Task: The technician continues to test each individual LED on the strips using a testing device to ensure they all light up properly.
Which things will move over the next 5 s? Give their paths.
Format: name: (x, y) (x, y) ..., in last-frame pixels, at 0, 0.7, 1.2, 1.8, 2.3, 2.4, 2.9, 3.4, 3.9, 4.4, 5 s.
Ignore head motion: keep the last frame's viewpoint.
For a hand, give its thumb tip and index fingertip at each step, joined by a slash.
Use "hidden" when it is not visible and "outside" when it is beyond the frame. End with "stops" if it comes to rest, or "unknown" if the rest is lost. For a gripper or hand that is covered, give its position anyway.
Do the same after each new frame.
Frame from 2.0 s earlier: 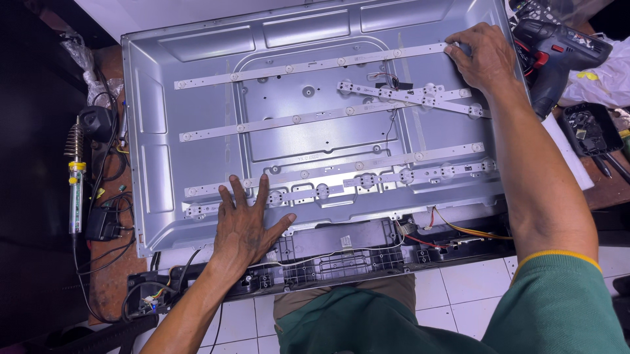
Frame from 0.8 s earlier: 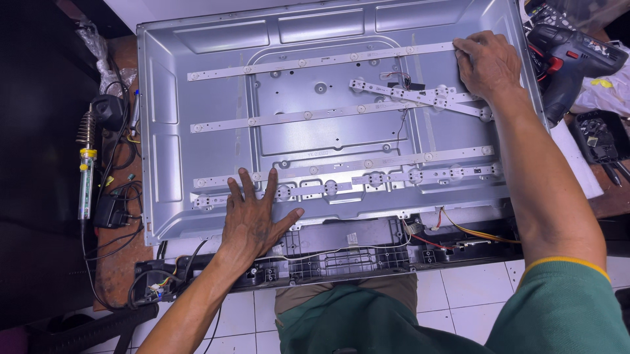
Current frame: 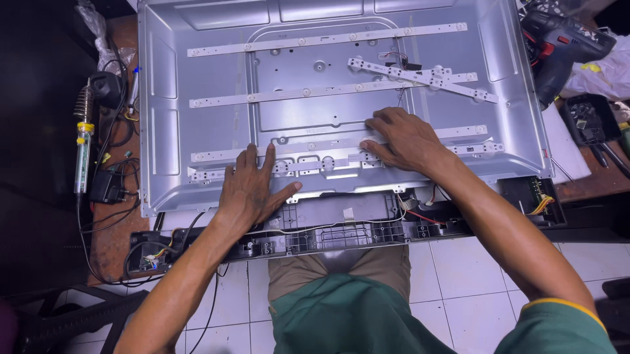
left hand: (300, 182)/(271, 148) (318, 139)/(304, 107) (311, 134)/(304, 106) (309, 136)/(301, 106) (309, 137)/(301, 108) (309, 137)/(301, 108) (308, 136)/(301, 108) (308, 131)/(304, 116) (323, 171)/(317, 161) (321, 172)/(324, 159) (322, 164)/(319, 163)
right hand: (366, 143)/(367, 123) (360, 121)/(368, 118) (353, 125)/(361, 121) (352, 131)/(358, 124) (351, 130)/(354, 111) (352, 132)/(354, 122) (353, 131)/(357, 111) (352, 132)/(355, 124) stops

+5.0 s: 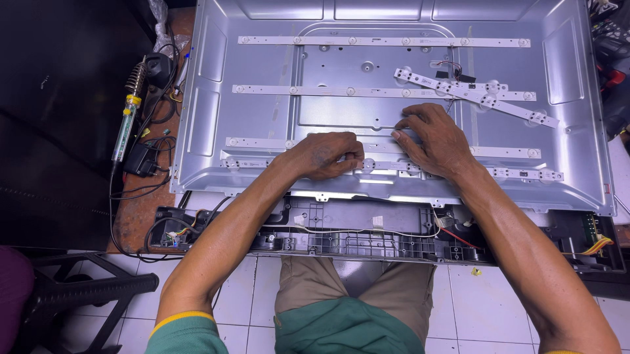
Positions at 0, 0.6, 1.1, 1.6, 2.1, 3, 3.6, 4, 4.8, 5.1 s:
long white LED strip with round lenses: (307, 165) (308, 150) (310, 149) (315, 146) (315, 138) (304, 126) (307, 122) (310, 121) (309, 112) (315, 119)
left hand: (359, 163)/(355, 162) (360, 136)/(360, 145) (366, 143)/(362, 143) (368, 139)/(363, 135) (367, 140)/(367, 126) (360, 138)/(358, 128) (361, 135)/(362, 125) (361, 135)/(364, 124) (362, 133)/(364, 123) (366, 139)/(371, 128)
right hand: (396, 131)/(398, 127) (393, 149)/(393, 144) (393, 145)/(394, 145) (399, 135)/(393, 132) (394, 137)/(392, 127) (395, 140)/(388, 131) (401, 134)/(393, 131) (402, 133)/(394, 130) (400, 138)/(393, 135) (401, 145)/(392, 137)

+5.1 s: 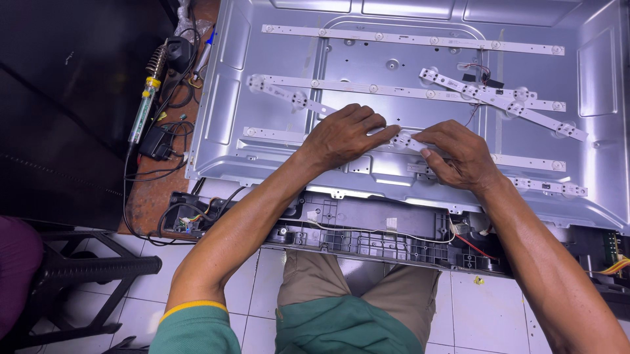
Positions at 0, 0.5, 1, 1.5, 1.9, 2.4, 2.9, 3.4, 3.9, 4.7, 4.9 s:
long white LED strip with round lenses: (335, 115) (333, 109) (318, 108) (312, 112) (315, 113) (330, 118) (334, 122) (333, 122) (315, 114) (307, 114) (306, 115)
left hand: (386, 139)/(393, 129) (384, 136)/(395, 128) (362, 117)/(385, 115) (356, 122)/(374, 116) (362, 126)/(372, 119) (368, 131)/(388, 121) (374, 134)/(391, 125) (372, 132)/(391, 122) (343, 119)/(374, 108) (336, 122)/(364, 109) (344, 124)/(362, 114)
right hand: (422, 148)/(414, 139) (417, 151)/(414, 135) (510, 101)/(511, 81) (484, 108)/(481, 94) (433, 134)/(431, 133) (423, 144)/(421, 125) (422, 144)/(427, 136) (425, 141)/(429, 143) (495, 99)/(509, 81) (492, 104)/(498, 90) (448, 121)/(462, 100)

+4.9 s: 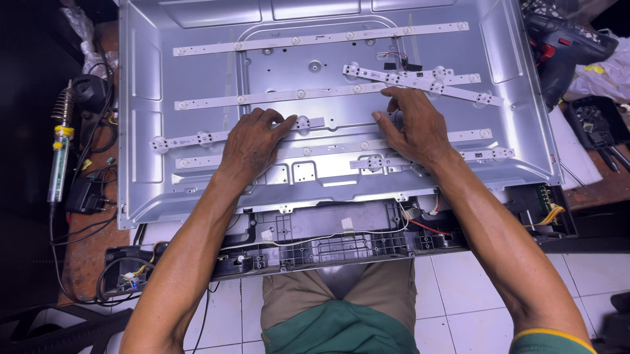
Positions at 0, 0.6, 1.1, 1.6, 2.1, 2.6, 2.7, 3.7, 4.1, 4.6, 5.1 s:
long white LED strip with round lenses: (236, 135) (240, 134) (240, 136) (241, 136) (241, 135) (246, 137) (249, 138) (257, 140) stops
left hand: (279, 135)/(293, 122) (280, 137)/(294, 123) (279, 139)/(295, 123) (279, 138)/(294, 124) (280, 137)/(295, 124) (285, 137)/(297, 126) (275, 137)/(294, 123) (294, 138)/(305, 124) (338, 186)/(331, 175) (358, 219)/(365, 191) (356, 214)/(361, 190)
right hand: (375, 114)/(383, 91) (361, 132)/(368, 113) (359, 136)/(365, 110) (359, 135)/(365, 105) (357, 137)/(364, 118) (359, 138)/(363, 117) (358, 141)/(362, 122) (359, 140)/(362, 120) (356, 136)/(361, 119) (365, 126)/(368, 106) (364, 124)/(371, 103)

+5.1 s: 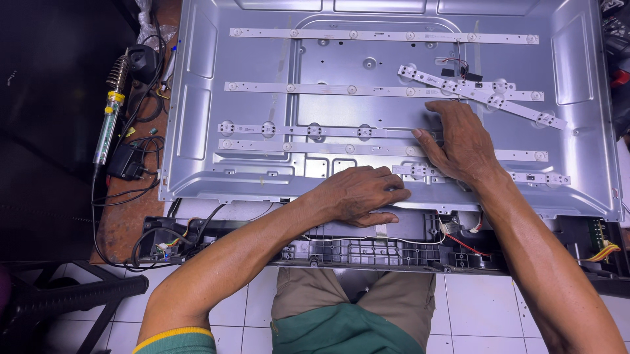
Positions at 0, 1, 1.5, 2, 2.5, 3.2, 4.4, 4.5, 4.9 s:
left hand: (397, 219)/(404, 196) (400, 218)/(404, 195) (399, 217)/(405, 195) (400, 217)/(404, 196) (399, 215)/(400, 194) (401, 216)/(399, 194) (381, 192)/(337, 132) (382, 192)/(338, 131) (377, 186)/(330, 130)
right hand: (417, 129)/(427, 107) (408, 135)/(417, 121) (410, 133)/(418, 107) (408, 136)/(414, 123) (410, 133)/(419, 111) (407, 135)/(414, 123) stops

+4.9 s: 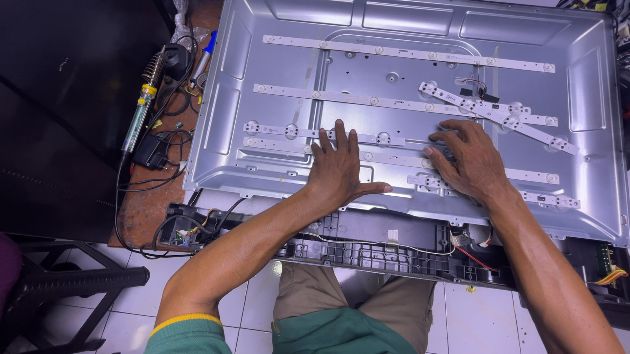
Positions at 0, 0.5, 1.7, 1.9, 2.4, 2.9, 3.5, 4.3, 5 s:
long white LED strip with round lenses: (324, 134) (324, 134) (333, 114) stops
long white LED strip with round lenses: (499, 118) (499, 118) (499, 118) (499, 118) (499, 118) (493, 119) (448, 168) (443, 170) (443, 170)
short white LED strip: (506, 108) (506, 108) (506, 108) (506, 108) (506, 108) (506, 108) (506, 108) (491, 103) (502, 131)
left hand: (393, 193)/(350, 136) (336, 147)/(338, 135) (339, 127)/(354, 113) (339, 125)/(353, 114) (333, 126)/(350, 111) (330, 132)/(349, 109) (333, 133)/(351, 109) (323, 130)/(348, 109) (323, 130)/(348, 110)
right hand: (425, 146)/(431, 137) (425, 147)/(431, 137) (425, 147)/(430, 137) (427, 147)/(430, 137) (428, 150)/(434, 138) (490, 129)/(499, 114) (437, 161)/(439, 160) (516, 108)/(519, 97) (531, 129)/(526, 123)

